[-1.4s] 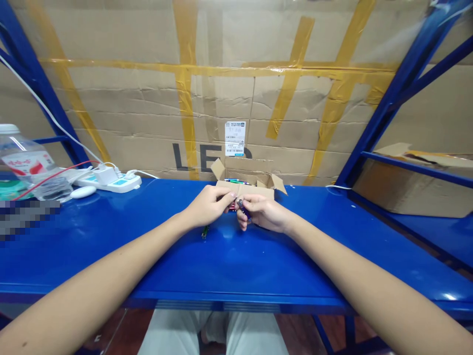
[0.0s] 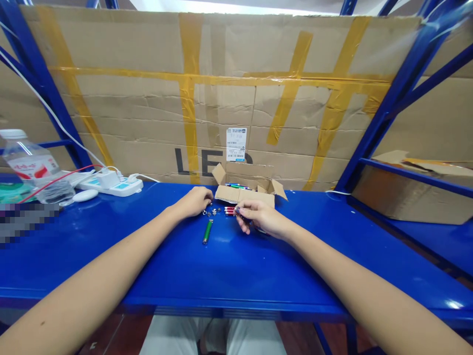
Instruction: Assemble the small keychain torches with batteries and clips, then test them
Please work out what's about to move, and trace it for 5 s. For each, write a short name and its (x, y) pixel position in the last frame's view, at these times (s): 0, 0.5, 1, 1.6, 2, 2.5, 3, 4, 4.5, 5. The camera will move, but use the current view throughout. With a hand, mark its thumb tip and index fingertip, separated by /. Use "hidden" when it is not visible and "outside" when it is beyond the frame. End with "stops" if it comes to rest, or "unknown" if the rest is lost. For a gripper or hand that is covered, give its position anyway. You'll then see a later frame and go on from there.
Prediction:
purple keychain torch: (240, 213) (243, 208) (246, 203) (245, 207) (246, 205) (247, 208) (244, 208) (245, 206) (245, 200) (242, 207)
silver torch end cap: (205, 212) (238, 199) (241, 200) (239, 201) (241, 203) (239, 206) (240, 207) (239, 205) (245, 207) hidden
left hand: (209, 200)/(214, 202) (236, 193)/(239, 190) (240, 199)/(237, 199) (240, 199)/(238, 202) (241, 201)/(238, 204) (238, 205)/(240, 208) (239, 205)/(239, 211) (237, 204)/(238, 206) (246, 214)/(241, 218) (209, 170)/(222, 185)
right hand: (235, 210)/(236, 215) (236, 201)/(237, 208) (236, 206)/(240, 204) (240, 207)/(235, 202) (243, 205)/(243, 207) (237, 213)/(245, 205) (239, 208)/(243, 210) (241, 211)/(242, 201) (244, 197)/(242, 192) (238, 211)/(234, 206)

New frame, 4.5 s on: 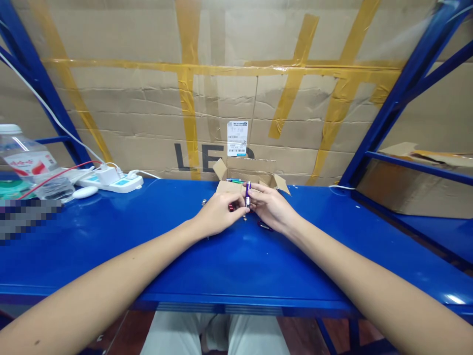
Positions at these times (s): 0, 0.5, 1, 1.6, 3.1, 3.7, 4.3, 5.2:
purple keychain torch: (248, 194) (244, 202) (242, 203) (250, 195) hidden hidden hidden hidden
left hand: (249, 209)/(243, 213) (209, 164)/(224, 180) (207, 162)/(229, 180) (242, 203)/(244, 193) (191, 173)/(192, 175) stops
right hand: (246, 192)/(244, 186) (240, 206)/(236, 201) (239, 209)/(234, 203) (244, 192)/(251, 192) (193, 202)/(201, 199) (193, 204)/(201, 202) (195, 199)/(202, 201) (245, 181)/(247, 181)

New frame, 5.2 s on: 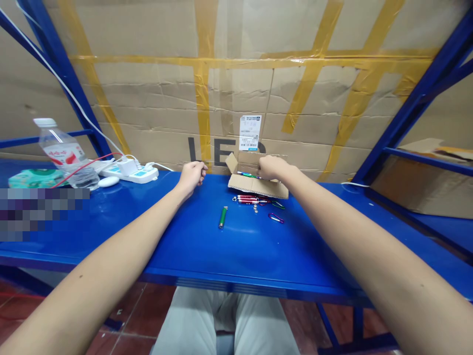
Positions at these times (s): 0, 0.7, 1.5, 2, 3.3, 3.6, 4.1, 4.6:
purple keychain torch: hidden hidden hidden hidden (235, 185) (236, 188) (247, 197) (252, 199)
small open cardboard box: (258, 180) (261, 181) (260, 180) (297, 182) (357, 198) stops
purple carabiner clip: (276, 218) (276, 218) (276, 218) (276, 218) hidden (269, 195) (266, 189) (263, 191)
left hand: (204, 165)/(207, 168) (205, 165)/(208, 169) (207, 165)/(209, 169) (210, 165)/(211, 170) (245, 173)/(243, 172) (248, 174)/(246, 175) (257, 188)/(257, 180) (261, 191)/(262, 186)
right hand: (256, 174)/(258, 175) (241, 198)/(238, 199) (262, 187)/(262, 183) (306, 195)/(309, 196) (273, 218)/(273, 220) (265, 197)/(265, 195) (263, 191)/(264, 188) (264, 189)/(261, 186)

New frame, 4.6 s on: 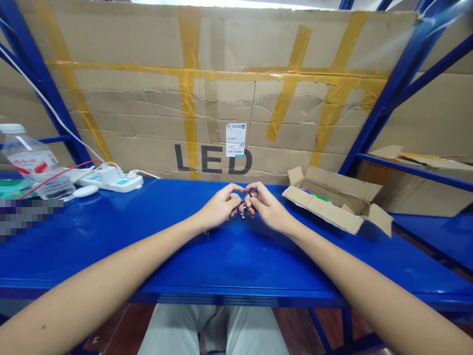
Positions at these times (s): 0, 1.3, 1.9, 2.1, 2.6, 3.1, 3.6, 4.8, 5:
purple keychain torch: (236, 206) hidden hidden hidden (237, 210) (233, 204) (249, 207) (250, 193) (247, 195)
purple carabiner clip: (248, 197) (242, 199) (245, 201) (248, 193) (246, 195) (245, 195) (255, 208) hidden hidden
left hand: (245, 197)/(247, 192) (241, 200)/(237, 203) (245, 202)/(242, 210) (247, 203)/(248, 201) (246, 207)/(250, 189) (241, 196)/(243, 187) (243, 200)/(244, 191) (223, 167)/(237, 176) (211, 160)/(235, 171)
right hand: (248, 196)/(245, 193) (244, 204)/(233, 193) (247, 206)/(238, 198) (251, 196)/(244, 192) (247, 196)/(242, 192) (248, 197)/(242, 192) (246, 209)/(238, 207) (249, 196)/(241, 195) (247, 198)/(240, 199)

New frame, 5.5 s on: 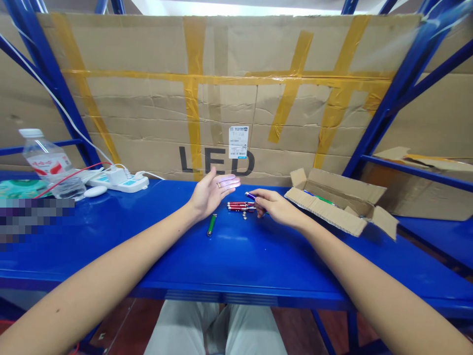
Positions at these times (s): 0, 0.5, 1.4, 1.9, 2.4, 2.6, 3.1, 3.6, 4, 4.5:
purple keychain torch: (252, 196) (252, 196) (253, 196) (252, 196) (254, 194) (253, 195) (254, 197) (257, 191) (262, 189) (239, 195)
left hand: (217, 165)/(239, 176) (219, 166)/(238, 177) (221, 167)/(239, 178) (220, 167)/(239, 178) (221, 168)/(240, 179) (219, 168)/(239, 178) (216, 167)/(238, 178) (218, 167)/(238, 179) (231, 188)/(230, 195) (214, 195)/(216, 200)
right hand: (254, 199)/(245, 197) (255, 201)/(245, 196) (256, 200)/(246, 196) (257, 199)/(245, 195) (258, 196)/(247, 195) (258, 196)/(247, 194) (257, 198)/(247, 197) (259, 194)/(249, 192) (262, 194)/(258, 193) (242, 196)/(239, 194)

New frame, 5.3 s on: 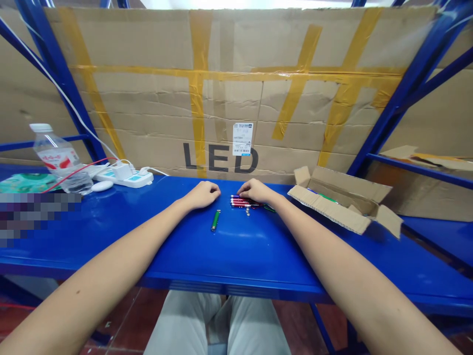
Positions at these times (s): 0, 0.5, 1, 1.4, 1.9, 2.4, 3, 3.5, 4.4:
green keychain torch: (216, 220) (216, 220) (217, 221) (262, 198) (269, 193) (269, 194) (266, 198) (262, 205) (258, 203)
small silver button battery: (248, 210) (248, 210) (248, 210) (248, 210) hidden hidden (250, 217) (252, 212) (256, 202)
left hand: (220, 193)/(221, 198) (223, 201)/(221, 205) (218, 210)/(226, 209) (233, 216)/(236, 214) (253, 216)/(253, 214) (253, 218)/(256, 218) (250, 216)/(255, 217) (247, 216)/(248, 219) (254, 200)/(259, 201)
right hand: (240, 195)/(237, 196) (243, 189)/(238, 191) (208, 232)/(213, 232) (263, 213)/(258, 201) (266, 203)/(267, 201) (267, 205)/(268, 203) (265, 208)/(265, 206) (263, 215)/(262, 211) (256, 212)/(250, 208)

